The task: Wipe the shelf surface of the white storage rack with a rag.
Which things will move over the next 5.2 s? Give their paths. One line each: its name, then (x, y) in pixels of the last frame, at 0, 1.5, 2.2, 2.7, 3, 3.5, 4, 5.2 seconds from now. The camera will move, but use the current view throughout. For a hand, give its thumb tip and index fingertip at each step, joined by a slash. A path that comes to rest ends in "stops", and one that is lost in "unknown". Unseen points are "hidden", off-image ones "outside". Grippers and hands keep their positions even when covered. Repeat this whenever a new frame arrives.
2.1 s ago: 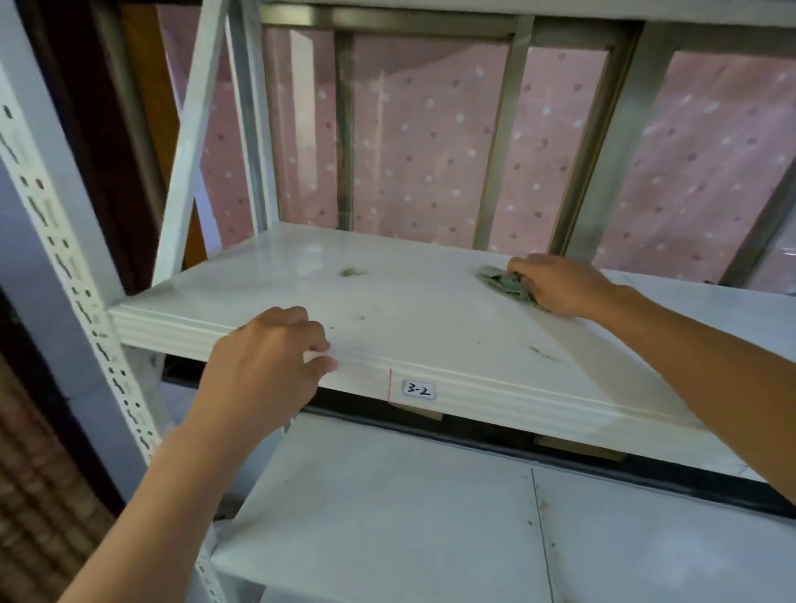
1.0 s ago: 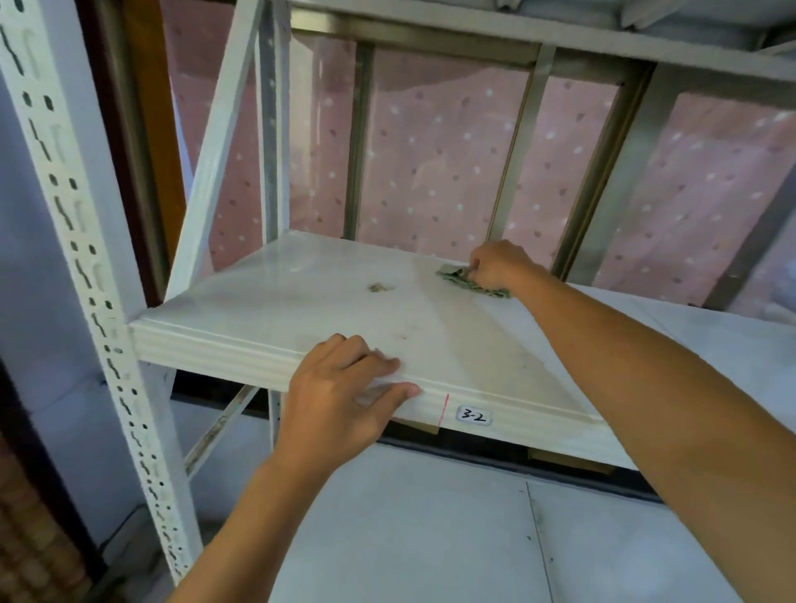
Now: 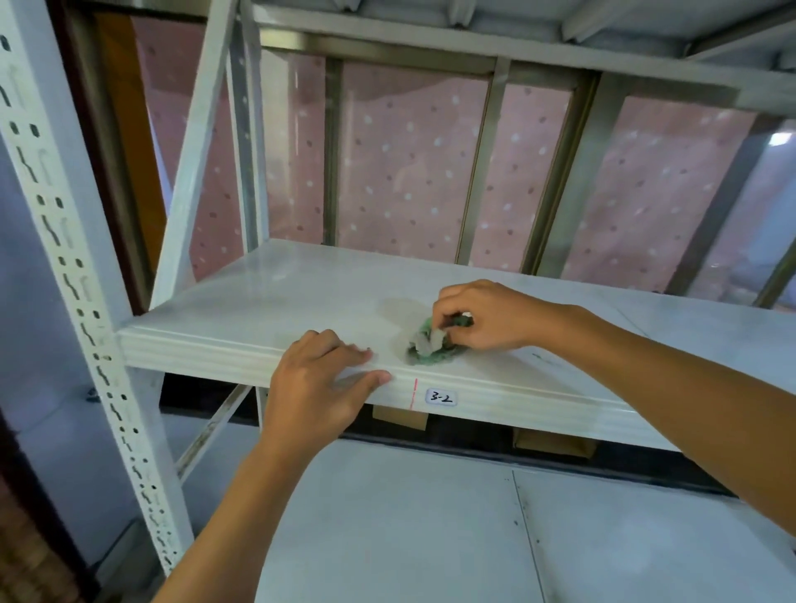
green rag: (434, 342) (427, 363) (239, 290) (236, 268) (316, 300) (359, 309) (315, 257) (477, 301)
left hand: (385, 370)/(366, 353) (319, 356)/(318, 357) (216, 307)/(214, 322) (227, 302)/(248, 300) (238, 305)/(250, 299) (321, 315)/(324, 315) (318, 316)/(320, 320) (394, 334)/(396, 341)
right hand: (449, 333)/(442, 336) (437, 357)/(435, 364) (234, 295)/(234, 280) (235, 260)/(254, 281) (314, 285)/(310, 279) (357, 306)/(361, 293) (315, 255)/(319, 252) (469, 296)/(496, 310)

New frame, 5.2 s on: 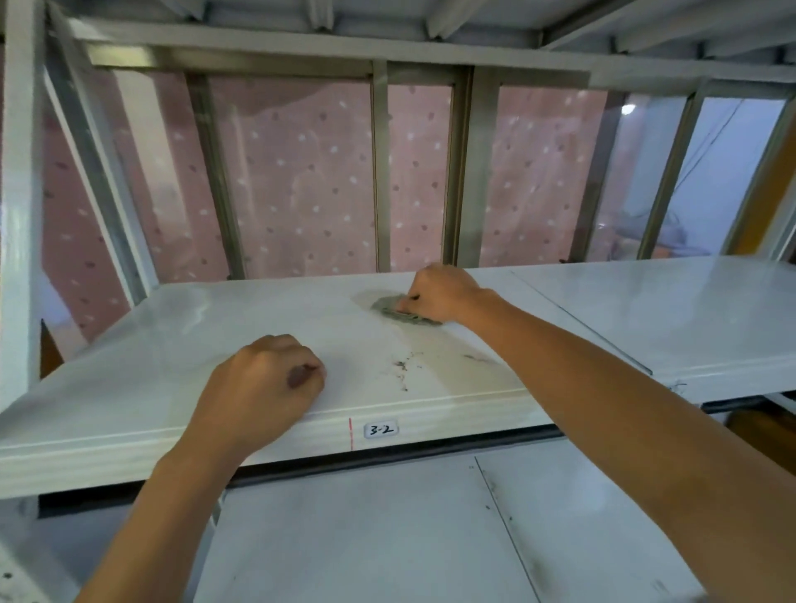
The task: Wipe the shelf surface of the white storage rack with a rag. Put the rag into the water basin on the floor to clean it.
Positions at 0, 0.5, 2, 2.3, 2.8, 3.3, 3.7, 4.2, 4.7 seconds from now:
green rag: (402, 310) (525, 316) (408, 362) (359, 379) (126, 416) outside outside (74, 591) (400, 573)
left hand: (316, 374)/(321, 379) (320, 372)/(325, 381) (269, 400)/(274, 405) (216, 413)/(222, 417) outside/(23, 451) outside outside (16, 534)/(39, 475) (351, 493)/(359, 509)
right hand: (392, 307)/(423, 315) (526, 298)/(557, 315) (414, 356)/(407, 343) (368, 369)/(359, 351) (145, 400)/(146, 381) outside outside (8, 531)/(25, 512) (399, 441)/(385, 460)

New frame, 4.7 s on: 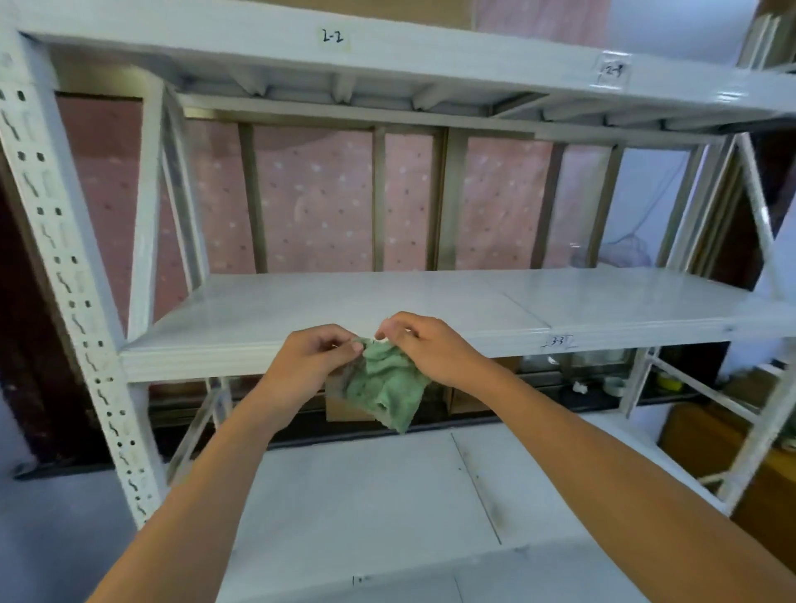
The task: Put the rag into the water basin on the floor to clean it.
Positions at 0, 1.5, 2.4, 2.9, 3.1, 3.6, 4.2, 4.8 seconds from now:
green rag: (386, 383) (571, 280) outside outside outside outside outside outside
left hand: (363, 345)/(367, 351) (562, 259)/(553, 261) outside outside outside outside outside outside
right hand: (386, 318)/(379, 338) (594, 258)/(588, 255) outside outside outside outside outside outside

